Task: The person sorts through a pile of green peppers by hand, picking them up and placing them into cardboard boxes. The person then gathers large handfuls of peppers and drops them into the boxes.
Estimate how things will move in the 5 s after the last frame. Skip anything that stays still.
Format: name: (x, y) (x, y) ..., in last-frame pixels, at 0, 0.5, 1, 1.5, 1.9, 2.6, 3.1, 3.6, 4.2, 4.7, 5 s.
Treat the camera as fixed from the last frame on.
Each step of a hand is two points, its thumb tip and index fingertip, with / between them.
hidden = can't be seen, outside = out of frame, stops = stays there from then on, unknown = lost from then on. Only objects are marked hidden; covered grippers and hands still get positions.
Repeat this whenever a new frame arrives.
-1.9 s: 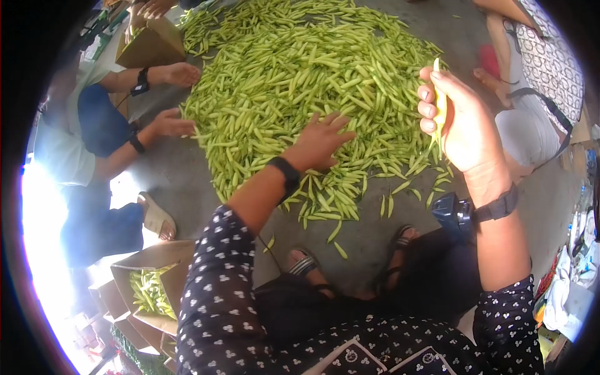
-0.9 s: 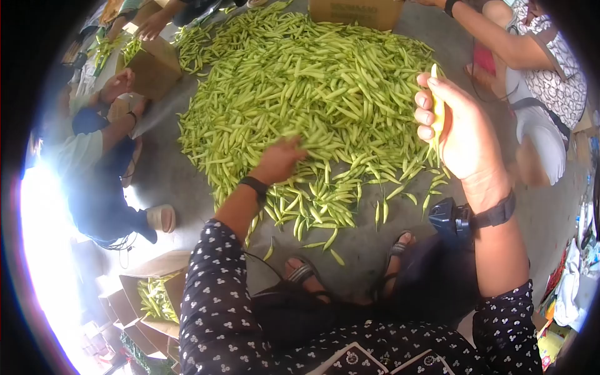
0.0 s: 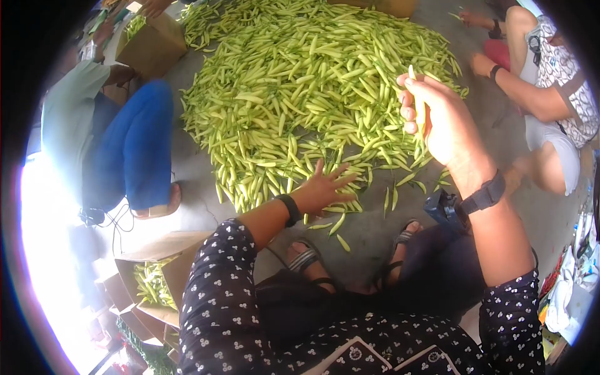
long pale green pepper: (419, 109) (412, 109) (402, 107) (399, 106) (409, 101) (433, 49) (422, 47) (393, 78) (392, 77) (390, 82) (395, 84)
pile of green peppers: (314, 98) (296, 100) (292, 101) (288, 96) (323, 82) (338, 72) (341, 41) (291, 47) (300, 66) (289, 66) (296, 69)
left hand: (323, 216)/(355, 197) (308, 168)/(316, 160) (242, 176)/(239, 172) (312, 204)/(307, 198) (302, 109)/(308, 82) (229, 138)/(234, 125) (314, 76)/(329, 41) (316, 72)/(333, 52) (224, 60)/(225, 42) (287, 68)/(291, 37) (280, 95)/(285, 74)
right hand: (408, 80)/(403, 87) (402, 83)/(392, 84) (391, 82)/(381, 84) (388, 80)/(377, 84) (398, 76)/(388, 82) (426, 27)/(415, 29) (415, 25)/(403, 27) (385, 57)/(378, 60) (382, 57)/(376, 62) (378, 61)/(373, 66) (384, 64)/(377, 66)

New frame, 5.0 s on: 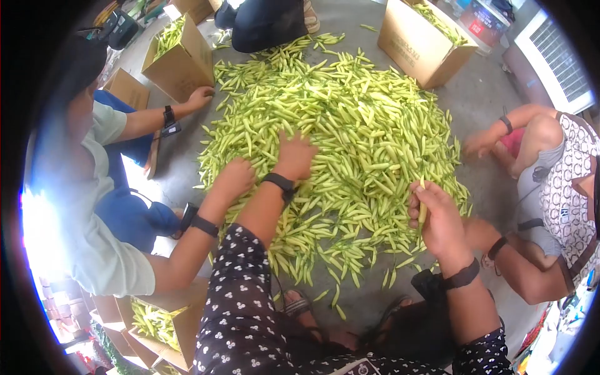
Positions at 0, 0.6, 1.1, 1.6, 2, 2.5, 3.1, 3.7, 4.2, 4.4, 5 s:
long pale green pepper: (423, 210) (441, 224) (437, 219) (441, 226) (432, 231) (426, 231) (447, 228) (451, 227) (453, 229) (450, 230) (453, 222)
short pale green pepper: hidden hidden hidden hidden (350, 183) (413, 216) (442, 215) (446, 213) (449, 214) (445, 214) (447, 208)
pile of green peppers: (330, 157) (339, 160) (340, 160) (346, 157) (350, 161) (350, 161) (362, 160) (365, 157) (368, 163) (360, 164) (354, 163)
left hand: (306, 172)/(313, 150) (298, 149)/(299, 129) (332, 230)/(341, 199) (348, 166)/(349, 163) (348, 174)/(353, 176) (419, 203)/(417, 205) (396, 182)/(405, 150) (407, 177)/(426, 165) (374, 165)/(392, 151) (324, 142)/(335, 120) (342, 173)/(342, 167)
right hand: (418, 188)/(411, 188) (440, 203)/(432, 202) (434, 197)/(426, 198) (439, 204)/(432, 204) (428, 210)/(419, 211) (423, 209)/(418, 210) (444, 214)/(439, 205) (447, 211)/(441, 203) (450, 209)/(445, 202) (445, 212)/(441, 203) (451, 204)/(442, 196)

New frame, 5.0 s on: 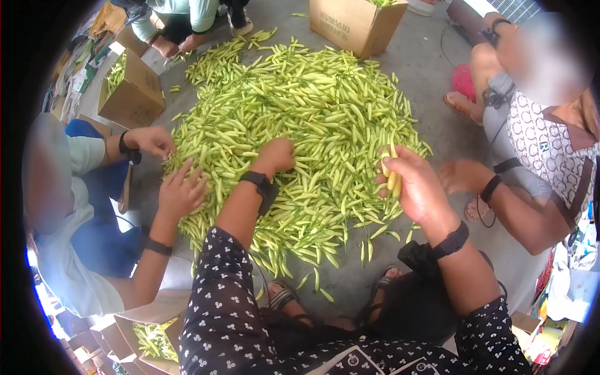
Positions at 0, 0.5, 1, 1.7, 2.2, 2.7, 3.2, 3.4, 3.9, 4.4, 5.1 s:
long pale green pepper: (397, 178) (399, 182) (395, 183) (409, 179) (412, 181) (405, 183) (411, 182) (418, 184) (412, 177) (413, 192) (421, 215)
short pale green pepper: (385, 164) (388, 169) (384, 168) (399, 166) (403, 167) (395, 168) (402, 167) (410, 168) (403, 162) (407, 185) (411, 180)
small dark green pepper scrap: hidden hidden hidden hidden hidden hidden hidden hidden (291, 179) (316, 186) (355, 296)
pile of green peppers: (295, 145) (295, 150) (295, 150) (295, 150) (288, 154) (283, 154) (288, 156) (294, 154) (314, 197) stops
left hand: (289, 159)/(288, 152) (271, 129)/(272, 126) (319, 182)/(322, 178) (358, 223)/(361, 219) (301, 242)/(324, 203) (295, 225)/(318, 207) (254, 158)/(261, 137) (228, 127)/(229, 105) (278, 193)/(280, 190) (315, 187)/(309, 189) (349, 293)/(354, 289)
right hand: (387, 159)/(379, 154) (389, 164)/(379, 158) (386, 164)/(377, 156) (403, 159)/(394, 154) (407, 161)/(398, 154) (398, 162)/(389, 156) (404, 162)/(396, 155) (413, 163)/(404, 156) (408, 156)/(397, 151) (404, 162)/(405, 172) (418, 177)/(416, 182)

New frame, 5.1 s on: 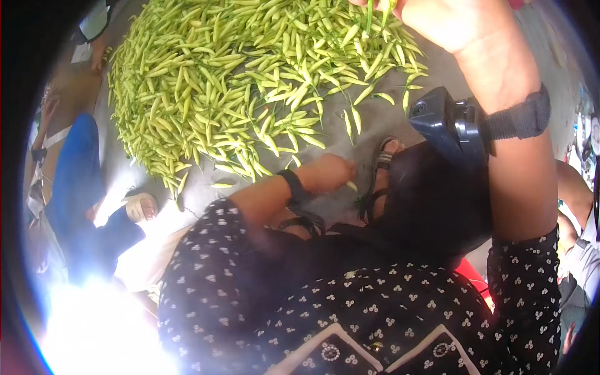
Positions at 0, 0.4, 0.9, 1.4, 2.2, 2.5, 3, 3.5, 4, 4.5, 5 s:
long pale green pepper: (387, 7) outside outside outside outside outside outside outside outside outside outside
small dark green pepper scrap: (352, 184) (329, 188) hidden hidden hidden hidden hidden hidden hidden hidden hidden
pile of green peppers: (248, 70) (248, 70) (214, 29) (234, 19) (217, 25) (215, 25) (202, 29) (217, 26) (224, 22) (231, 20) (225, 25)
left hand: (343, 181)/(349, 174) (323, 181)/(326, 178) (263, 35)/(277, 1) (245, 32)/(268, 5) (222, 31)/(234, 17) (152, 52)/(142, 34) (219, 28)/(216, 3) (344, 61)/(339, 11) (324, 38)/(338, 10) (227, 35)/(222, 11) (152, 46)/(144, 23)

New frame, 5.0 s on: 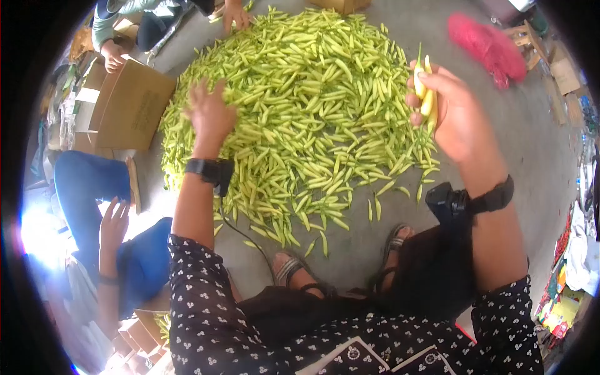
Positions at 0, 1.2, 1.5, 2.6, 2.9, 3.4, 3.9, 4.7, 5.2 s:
long pale green pepper: (431, 101) (471, 104) (454, 98) (381, 103) (373, 100) (367, 98) (387, 104) (382, 109) (369, 124)
short pale green pepper: (420, 81) (464, 86) (445, 79) (366, 84) (359, 84) (354, 85) (374, 86) (366, 94) (355, 108)
pile of green peppers: (295, 117) (313, 107) (301, 109) (265, 120) (247, 120) (251, 114) (258, 110) (279, 107) (262, 108)
left hand: (225, 105)/(221, 79) (442, 159)/(450, 148) (416, 153)/(423, 149) (267, 217)/(283, 207) (243, 149)/(234, 111) (240, 163)/(232, 118) (240, 156)/(239, 122) (237, 93)/(238, 91) (270, 79)/(275, 81)
right hand: (423, 76)/(412, 73) (471, 79)/(456, 71) (451, 73)/(436, 66) (365, 74)/(359, 72) (359, 76)/(353, 72) (353, 77)/(347, 74) (374, 78)/(365, 74) (366, 88)/(359, 86) (361, 103)/(346, 96)

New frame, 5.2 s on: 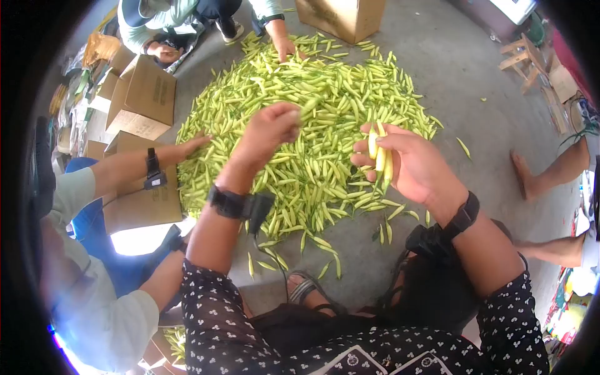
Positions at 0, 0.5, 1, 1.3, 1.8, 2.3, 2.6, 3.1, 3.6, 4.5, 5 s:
long pale green pepper: (385, 157) (375, 165) (347, 146) (346, 146) (356, 164) (340, 159) (172, 99) hidden hidden hidden hidden
short pale green pepper: (373, 143) (365, 152) (340, 145) (338, 151) (334, 149) (330, 147) (159, 96) hidden hidden hidden hidden
curved green pepper: (308, 108) (352, 131) (357, 148) (358, 149) (368, 155) (366, 159) (369, 165) (368, 177) (374, 164) (466, 138) (484, 136)
pile of green peppers: (300, 142) (300, 142) (300, 142) (300, 142) (300, 142) (300, 142) (300, 142) (300, 142) (264, 142) (328, 140) (349, 126)
left hand: (296, 112)/(299, 114) (336, 136)/(340, 131) (348, 161)/(337, 136) (355, 166)/(348, 137) (339, 150)/(338, 141) (340, 154)/(334, 130) (166, 94)/(159, 78) (177, 146)/(160, 128) (285, 174)/(283, 135) (388, 248)/(412, 241) (443, 185)/(448, 180)
right hand: (379, 139)/(366, 131) (369, 135)/(354, 138) (356, 122)/(341, 127) (360, 124)/(341, 127) (369, 130)/(353, 127) (369, 131)/(356, 130) (369, 132)/(355, 133) (364, 140)/(349, 144) (369, 126)/(354, 132) (474, 101)/(456, 95) (496, 103)/(481, 96)

